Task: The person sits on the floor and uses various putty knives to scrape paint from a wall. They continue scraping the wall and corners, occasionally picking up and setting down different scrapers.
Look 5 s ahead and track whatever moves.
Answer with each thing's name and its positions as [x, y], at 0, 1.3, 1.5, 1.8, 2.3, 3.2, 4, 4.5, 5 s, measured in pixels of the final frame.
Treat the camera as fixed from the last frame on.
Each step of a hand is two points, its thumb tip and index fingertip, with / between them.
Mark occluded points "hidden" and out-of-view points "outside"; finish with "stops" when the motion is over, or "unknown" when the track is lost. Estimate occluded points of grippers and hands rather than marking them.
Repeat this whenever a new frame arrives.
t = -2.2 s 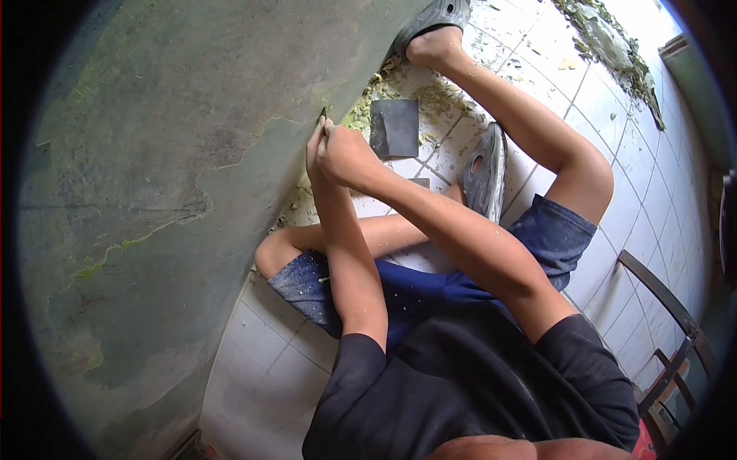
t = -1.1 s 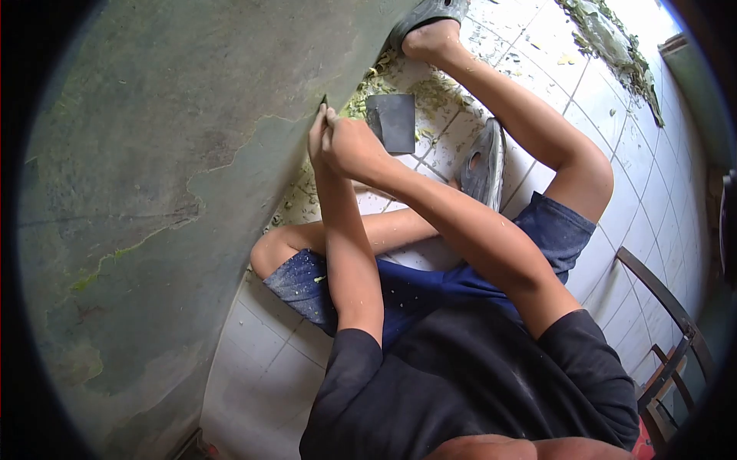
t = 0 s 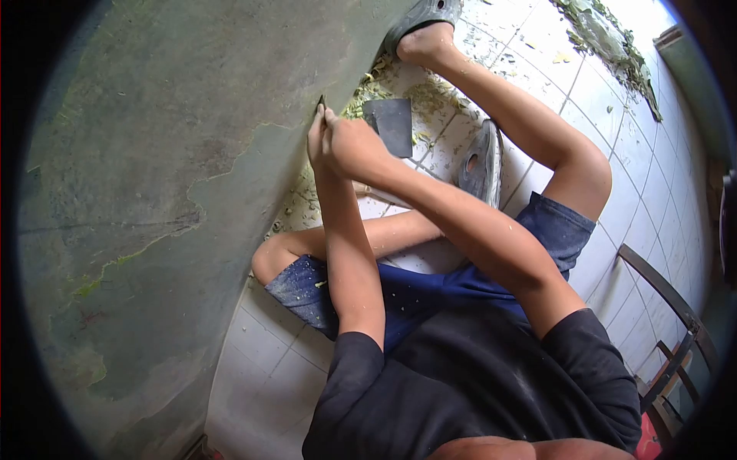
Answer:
metal putty knife with orange handle: [324, 110] [339, 97] [342, 98] [343, 90] [339, 87] [344, 78] [345, 70] [347, 62] [354, 57]
left hand: [322, 108]/[334, 112] [331, 93]/[343, 101] [331, 92]/[343, 99] [336, 91]/[347, 100] [331, 85]/[345, 92] [351, 94]/[353, 90] [340, 72]/[352, 82] [340, 66]/[355, 77] [346, 59]/[359, 71]
right hand: [329, 128]/[332, 126] [338, 109]/[342, 113] [341, 106]/[345, 110] [346, 103]/[350, 110] [343, 104]/[343, 94] [348, 95]/[350, 93] [356, 86]/[359, 95] [359, 80]/[359, 72] [366, 76]/[366, 73]

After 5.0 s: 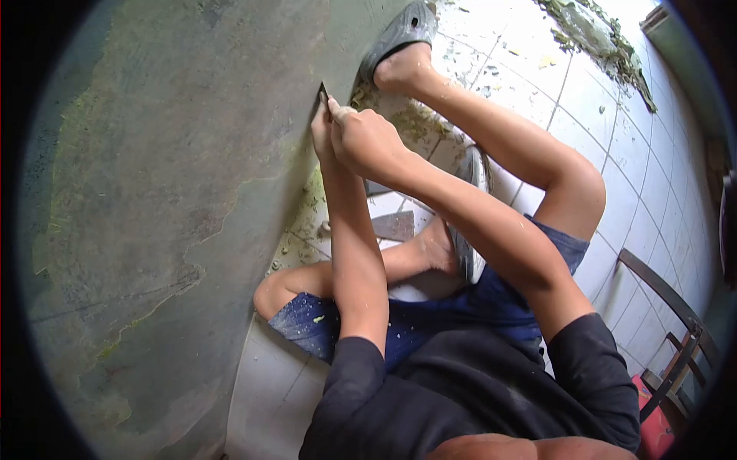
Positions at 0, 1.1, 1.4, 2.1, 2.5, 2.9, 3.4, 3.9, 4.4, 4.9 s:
metal putty knife with orange handle: [326, 99] [324, 184] [315, 162] [313, 190] [309, 199] [321, 184] [306, 204] [303, 232] [297, 286] [307, 284]
left hand: [320, 96]/[335, 110] [312, 174]/[322, 179] [306, 161]/[314, 164] [302, 180]/[305, 191] [289, 183]/[297, 198] [305, 175]/[317, 178] [274, 193]/[292, 193] [257, 219]/[278, 222] [231, 280]/[259, 287] [232, 286]/[265, 287]
right hand: [336, 124]/[338, 118] [329, 191]/[322, 181] [325, 171]/[316, 175] [327, 204]/[333, 198] [323, 216]/[332, 226] [339, 206]/[341, 189] [317, 222]/[322, 210] [324, 242]/[333, 253] [324, 302]/[338, 283] [336, 290]/[342, 287]

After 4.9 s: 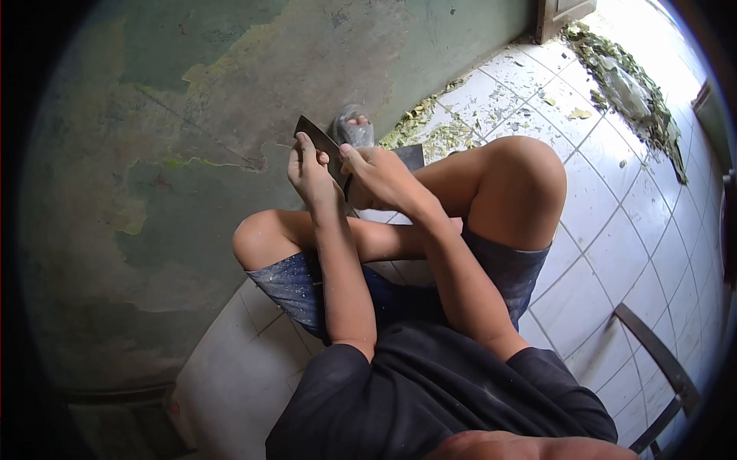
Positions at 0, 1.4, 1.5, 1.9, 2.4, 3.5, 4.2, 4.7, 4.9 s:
metal putty knife with orange handle: [333, 149] [251, 209] [256, 213] [237, 215] [208, 294] [245, 176] [233, 172] [230, 170] [212, 164]
left hand: [296, 133]/[311, 143] [232, 202]/[240, 202] [238, 207]/[246, 206] [219, 208]/[228, 208] [187, 296]/[199, 288] [225, 167]/[234, 177] [213, 162]/[228, 165] [209, 161]/[224, 166] [189, 160]/[205, 160]
right hand: [345, 147]/[351, 169] [258, 213]/[265, 223] [260, 216]/[268, 226] [244, 228]/[247, 244] [218, 295]/[232, 309] [255, 189]/[257, 185] [244, 184]/[243, 186] [238, 180]/[239, 181] [228, 178]/[229, 174]

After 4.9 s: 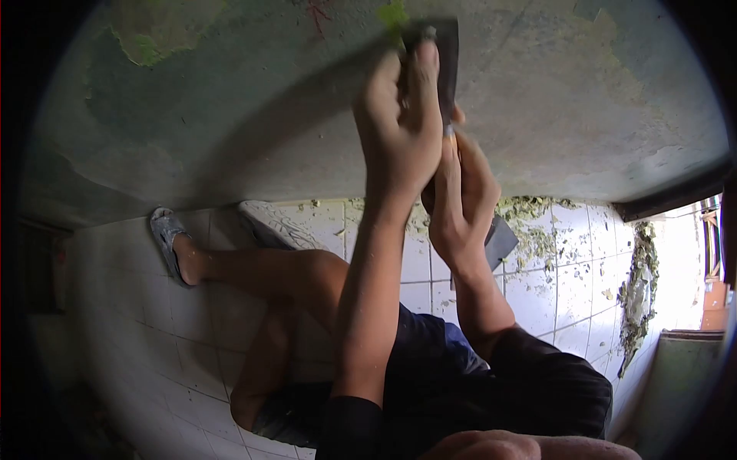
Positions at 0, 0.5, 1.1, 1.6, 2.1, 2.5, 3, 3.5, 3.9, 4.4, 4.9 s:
metal putty knife with orange handle: [447, 109] [446, 151] [447, 139] [449, 141] [447, 137] [443, 138] [432, 103] [436, 111] [433, 89] [438, 98] [437, 91]
left hand: [433, 53]/[443, 86] [433, 106]/[437, 139] [430, 85]/[434, 123] [438, 85]/[442, 129] [431, 81]/[436, 124] [426, 83]/[433, 126] [413, 48]/[424, 97] [417, 42]/[430, 90] [410, 13]/[420, 72] [408, 15]/[419, 73] [402, 9]/[406, 75]
right hand: [443, 157]/[432, 142] [445, 185]/[436, 167] [444, 169]/[436, 149] [447, 179]/[436, 159] [444, 177]/[438, 154] [442, 174]/[438, 151] [433, 152]/[428, 127] [432, 151]/[426, 124] [433, 134]/[434, 100] [432, 138]/[432, 106] [432, 137]/[432, 100]

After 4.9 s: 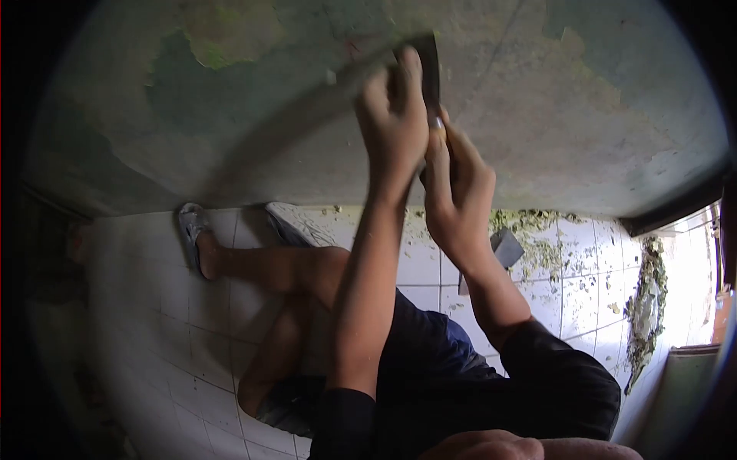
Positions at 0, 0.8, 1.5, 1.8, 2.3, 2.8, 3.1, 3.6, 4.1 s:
metal putty knife with orange handle: [434, 106] [457, 189] [572, 167] [543, 182] [525, 316] [490, 188] [481, 60] [518, 87] [542, 91]
left hand: [408, 46]/[412, 94] [449, 163]/[443, 185] [495, 164]/[463, 150] [500, 158]/[462, 128] [555, 164]/[514, 131] [387, 161]/[349, 166] [211, 191]/[197, 184] [304, 150]/[288, 140] [508, 120]/[553, 80]
right hand: [430, 139]/[433, 113] [460, 213]/[461, 205] [566, 196]/[568, 181] [544, 208]/[547, 207] [522, 329]/[526, 325] [488, 218]/[499, 215] [500, 83]/[513, 72] [543, 95]/[549, 73] [564, 108]/[556, 92]

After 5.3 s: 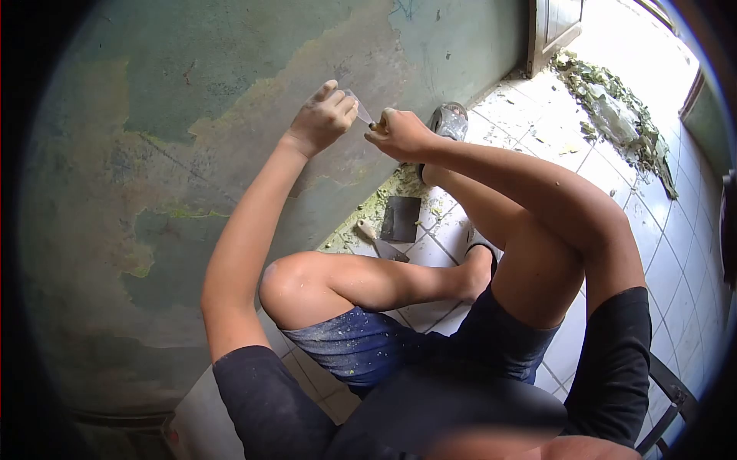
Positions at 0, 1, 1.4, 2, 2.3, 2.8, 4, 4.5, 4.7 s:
metal putty knife with orange handle: [366, 117] [314, 181] [309, 191] [329, 205] [326, 198] [344, 212] [339, 203] [342, 202] [349, 204]
left hand: [345, 110]/[349, 108] [308, 190]/[302, 188] [310, 194]/[315, 184] [326, 193]/[331, 196] [324, 189]/[330, 193] [346, 204]/[352, 202] [337, 198]/[346, 197] [341, 196]/[347, 196] [347, 198]/[353, 197]
right hand: [370, 131]/[388, 134] [318, 190]/[325, 181] [313, 199]/[313, 193] [324, 214]/[330, 200] [322, 206]/[326, 195] [341, 224]/[350, 224] [338, 203]/[342, 207] [339, 202]/[339, 206] [345, 203]/[344, 208]

